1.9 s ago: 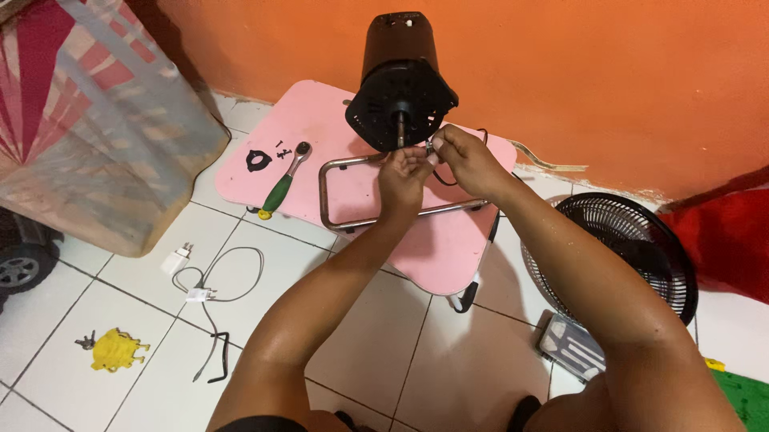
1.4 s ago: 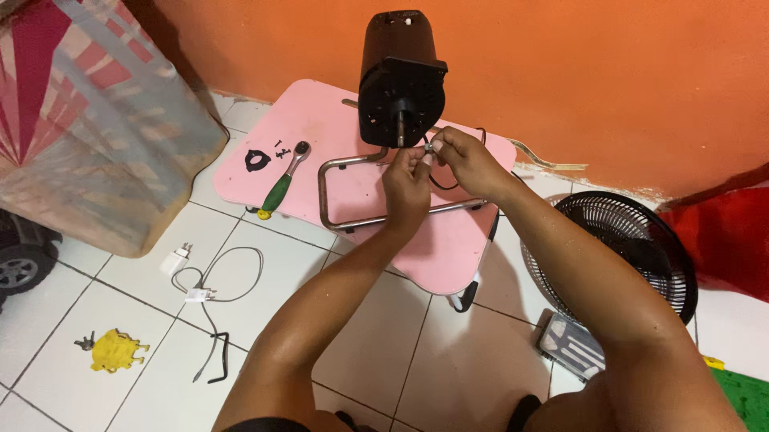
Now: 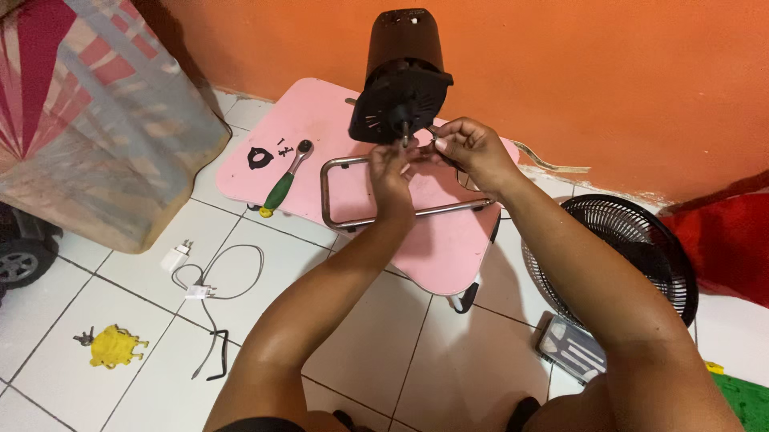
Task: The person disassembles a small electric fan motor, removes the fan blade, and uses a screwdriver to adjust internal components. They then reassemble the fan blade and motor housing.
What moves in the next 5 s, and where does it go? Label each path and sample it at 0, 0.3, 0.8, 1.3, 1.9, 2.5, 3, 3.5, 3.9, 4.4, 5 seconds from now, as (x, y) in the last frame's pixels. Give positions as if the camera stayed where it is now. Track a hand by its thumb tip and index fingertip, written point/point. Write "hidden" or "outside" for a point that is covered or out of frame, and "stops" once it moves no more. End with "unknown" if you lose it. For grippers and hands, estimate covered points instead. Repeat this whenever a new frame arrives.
black vented motor cover: (400, 107) (403, 116) (411, 136) (460, 191) (430, 188) (419, 185) (415, 183) (418, 182) (423, 183) (423, 181) (419, 186)
black power cord: (442, 154) (453, 159) (458, 169) (441, 151) (435, 139) (437, 141) (435, 143) (433, 141) stops
left hand: (399, 147)/(397, 144) (364, 134)/(357, 131) (365, 110)/(363, 83) (436, 197)/(448, 180) (404, 190)/(412, 136) (413, 169)/(420, 155) (402, 160)/(413, 147) (406, 165)/(410, 141) (412, 164)/(417, 140) (411, 161)/(415, 140) (425, 147)/(415, 148)

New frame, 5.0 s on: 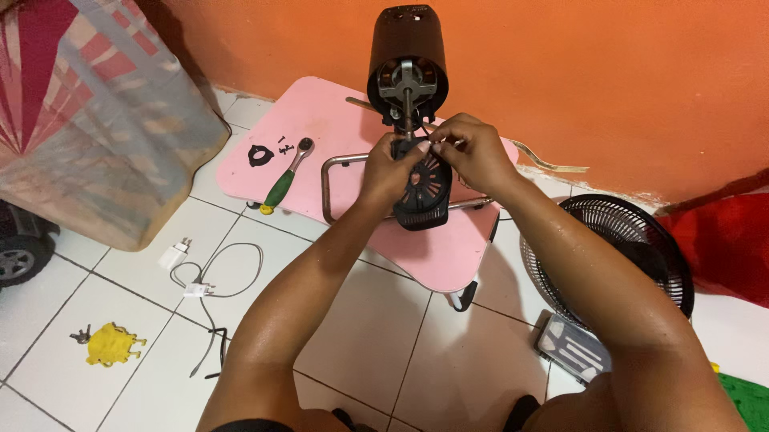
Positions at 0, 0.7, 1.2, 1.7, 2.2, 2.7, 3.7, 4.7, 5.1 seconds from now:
black vented motor cover: (421, 184) (420, 185) (416, 187) (415, 190) (416, 188) (412, 188) (407, 181) (402, 189) (400, 189)
left hand: (427, 144)/(417, 146) (427, 144)/(418, 149) (430, 146)/(422, 150) (431, 148)/(425, 153) (430, 147)/(427, 151) (407, 159)/(409, 149) (402, 154)/(409, 146) stops
right hand: (439, 149)/(437, 146) (439, 152)/(443, 147) (453, 155)/(443, 143) (457, 145)/(444, 148) (446, 146)/(435, 140) (443, 141)/(436, 139) (453, 140)/(441, 138) (444, 157)/(435, 149) (442, 158)/(432, 149)

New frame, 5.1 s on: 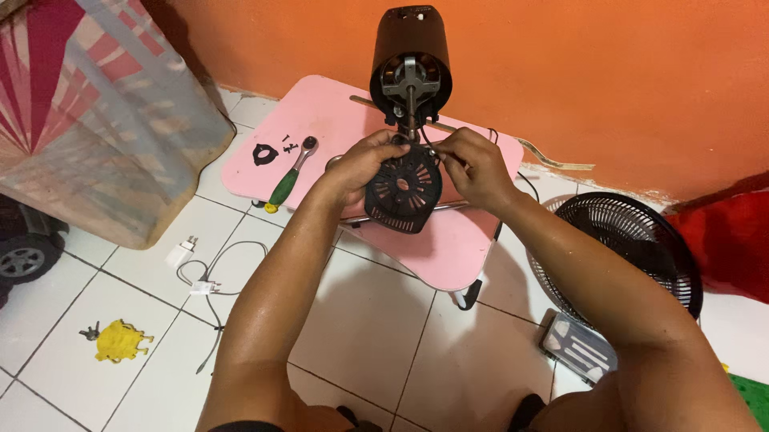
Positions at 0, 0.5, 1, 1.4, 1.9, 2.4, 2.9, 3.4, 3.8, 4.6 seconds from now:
black vented motor cover: (402, 187) (408, 190) (415, 192) (413, 192) (412, 192) (411, 191) (410, 194) (412, 201) (408, 191) (409, 186)
black power cord: (431, 146) (431, 148) (428, 144) (433, 150) (435, 151) (452, 164) (436, 153) (436, 148) stops
left hand: (404, 148)/(410, 144) (409, 149)/(414, 145) (429, 154)/(424, 152) (427, 155)/(422, 154) (430, 154)/(421, 154) (429, 152)/(423, 156) (427, 154)/(424, 155) (427, 152)/(432, 159) (412, 154)/(422, 146) (394, 159)/(411, 148)
right hand: (444, 156)/(434, 148) (444, 158)/(435, 149) (439, 158)/(438, 151) (450, 156)/(441, 146) (446, 162)/(438, 147) (470, 156)/(455, 147) (448, 161)/(433, 144) (452, 157)/(441, 147) (451, 158)/(437, 146) (438, 145)/(439, 137)

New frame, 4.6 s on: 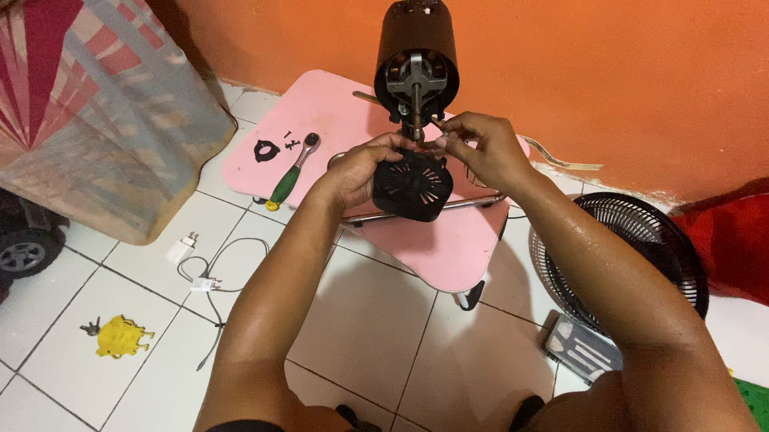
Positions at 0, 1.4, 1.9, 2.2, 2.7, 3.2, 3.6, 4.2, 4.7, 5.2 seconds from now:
black vented motor cover: (412, 185) (398, 167) (395, 175) (396, 172) (392, 172) (395, 173) (394, 171) (398, 170) (397, 169) (390, 168)
left hand: (397, 156)/(414, 146) (381, 140)/(410, 142) (380, 137)/(409, 138) (377, 129)/(412, 134) (379, 126)/(419, 139) (381, 129)/(418, 141) (378, 126)/(418, 139) (380, 125)/(413, 137) (380, 126)/(417, 136) (373, 125)/(412, 136)
right hand: (441, 143)/(443, 134) (440, 155)/(433, 150) (436, 163)/(437, 155) (435, 165)/(437, 154) (434, 166)/(437, 155) (433, 166)/(436, 154) (435, 160)/(448, 149) (442, 155)/(449, 146) (445, 139)/(454, 133) (432, 161)/(437, 155)

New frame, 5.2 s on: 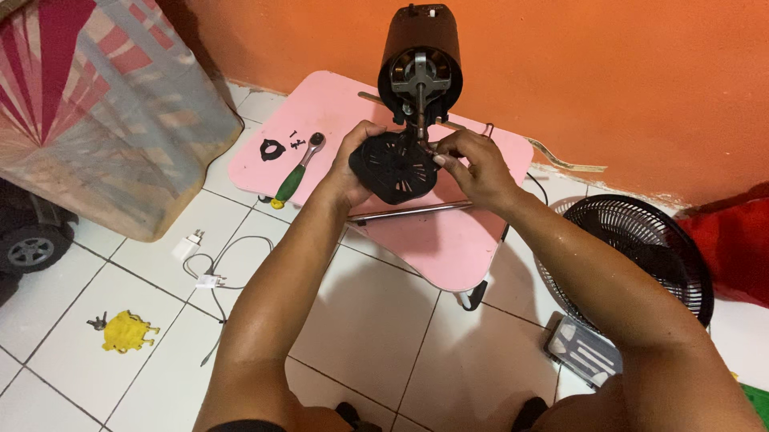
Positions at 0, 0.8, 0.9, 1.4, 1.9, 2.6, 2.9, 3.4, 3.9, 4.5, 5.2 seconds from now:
black vented motor cover: (394, 167) (394, 171) (395, 171) (394, 171) (391, 170) (395, 172) (395, 171) (395, 172) (396, 171) (418, 188) (412, 190)
left hand: (378, 123)/(417, 136) (379, 125)/(417, 137) (379, 126)/(415, 137) (380, 126)/(421, 135) (378, 127)/(420, 137) (380, 128)/(421, 139) (378, 128)/(419, 140) (378, 128)/(421, 137) (380, 130)/(419, 140) (398, 161)/(422, 146) (436, 156)/(425, 154)

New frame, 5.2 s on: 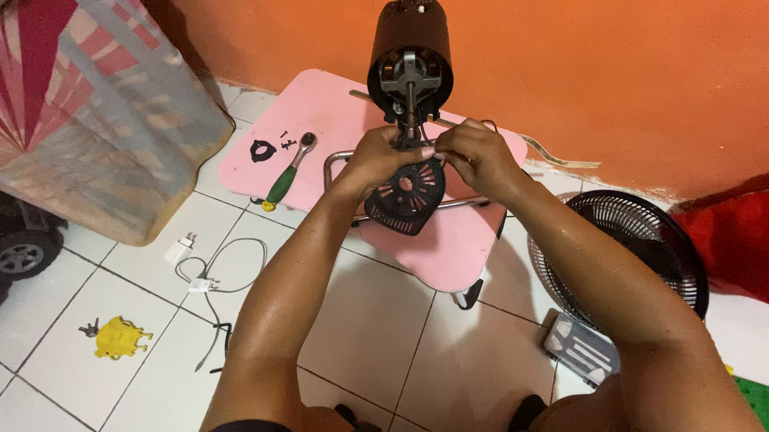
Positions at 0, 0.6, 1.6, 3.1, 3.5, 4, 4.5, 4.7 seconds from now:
black vented motor cover: (405, 188) (404, 191) (407, 188) (423, 185) (424, 186) (425, 189) (416, 189) (417, 191)
black power cord: (430, 144) (430, 146) (431, 145) (423, 140) (430, 145) (436, 146) (451, 169) (446, 171)
left hand: (429, 154)/(418, 152) (430, 156)/(421, 148) (429, 155)/(419, 145) (417, 141)/(409, 137) (420, 145)/(417, 139) (423, 149)/(421, 146) (419, 149)/(418, 148) (422, 152)/(420, 153)
right hand: (439, 156)/(439, 149) (453, 159)/(442, 154) (441, 150)/(433, 149) (422, 153)/(430, 146) (433, 159)/(441, 146) (439, 153)/(448, 141) (469, 134)/(465, 121) (451, 162)/(443, 150)

